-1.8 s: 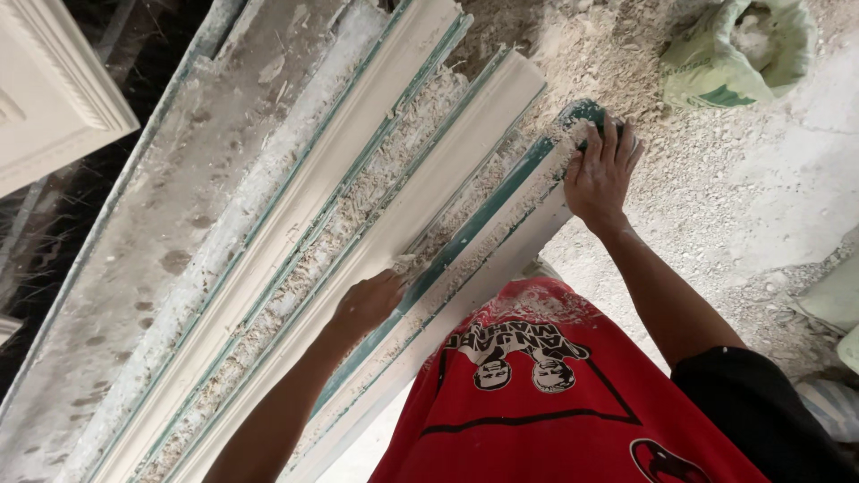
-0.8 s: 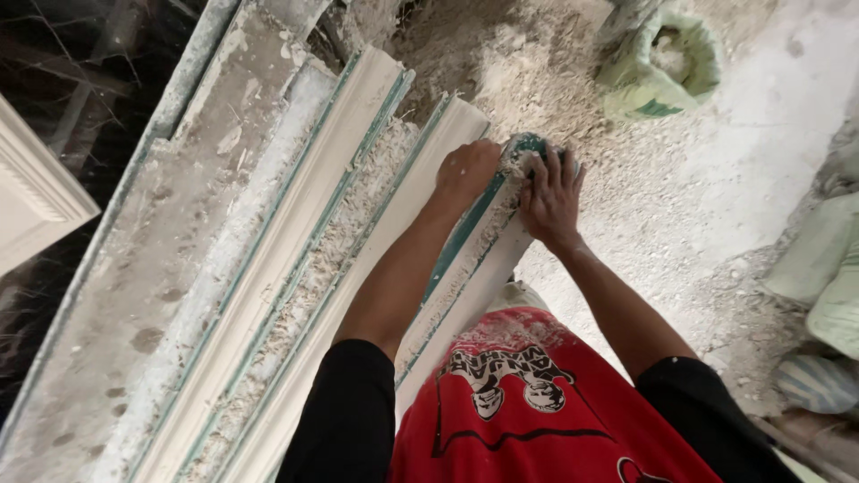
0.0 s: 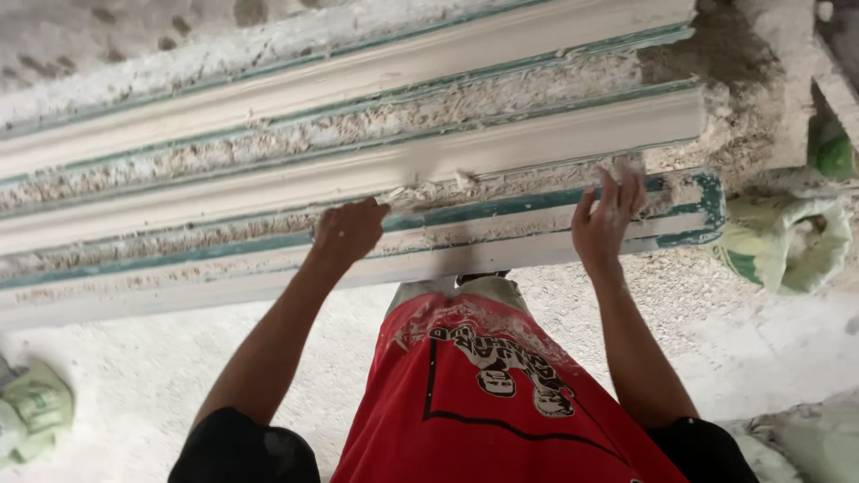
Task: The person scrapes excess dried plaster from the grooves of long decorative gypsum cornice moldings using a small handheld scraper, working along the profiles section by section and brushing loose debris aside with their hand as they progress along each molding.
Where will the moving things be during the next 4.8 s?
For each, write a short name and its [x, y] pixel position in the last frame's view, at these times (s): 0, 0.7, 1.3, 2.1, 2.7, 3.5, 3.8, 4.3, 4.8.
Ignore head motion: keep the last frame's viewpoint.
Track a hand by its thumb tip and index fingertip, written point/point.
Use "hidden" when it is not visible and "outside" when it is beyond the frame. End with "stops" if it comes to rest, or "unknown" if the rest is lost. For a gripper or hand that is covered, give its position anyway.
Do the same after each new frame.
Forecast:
small handheld metal scraper: [385, 205] [327, 340] [236, 416] [50, 372] outside outside outside outside outside
left hand: [372, 220]/[382, 211] [329, 359]/[325, 346] [241, 431]/[253, 416] [59, 379]/[59, 371] outside/[4, 315] outside [4, 316]/outside outside outside
right hand: [593, 180]/[600, 166] [366, 274]/[369, 272] [219, 360]/[225, 355] [80, 334]/[88, 327] [44, 335]/[68, 331] outside outside outside outside

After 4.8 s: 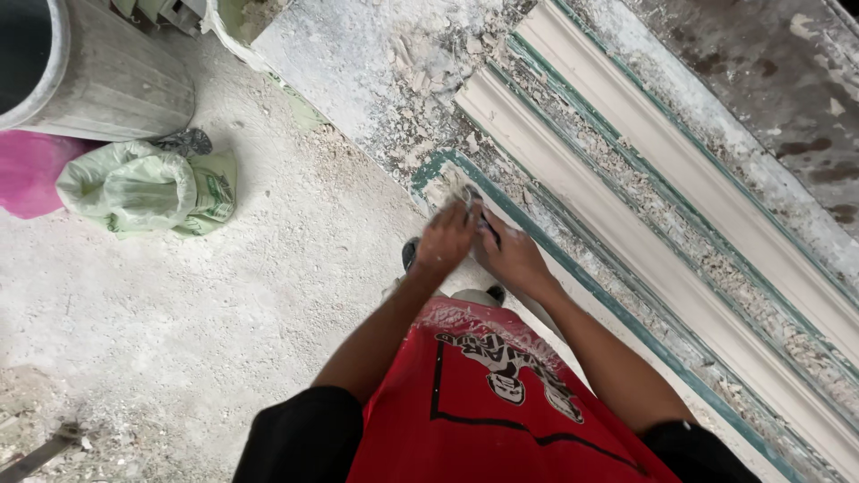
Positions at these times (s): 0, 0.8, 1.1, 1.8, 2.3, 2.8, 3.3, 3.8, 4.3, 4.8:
small handheld metal scraper: [479, 213] [475, 215] [471, 210] [454, 215] [446, 225] [495, 272] [471, 236] [449, 206] [462, 225] [464, 218]
left hand: [472, 228]/[479, 203] [466, 226]/[471, 200] [459, 224]/[466, 199] [448, 232]/[453, 204] [435, 231]/[447, 203] [479, 277]/[494, 250] [438, 228]/[476, 249] [416, 199]/[446, 218] [441, 212]/[467, 244] [444, 220]/[468, 242]
right hand: [487, 237]/[487, 211] [475, 233]/[480, 206] [471, 230]/[476, 203] [452, 238]/[471, 214] [435, 236]/[462, 207] [477, 298]/[493, 288] [502, 335]/[505, 319] [546, 342]/[541, 334] [559, 344]/[545, 344] [557, 350]/[544, 350]

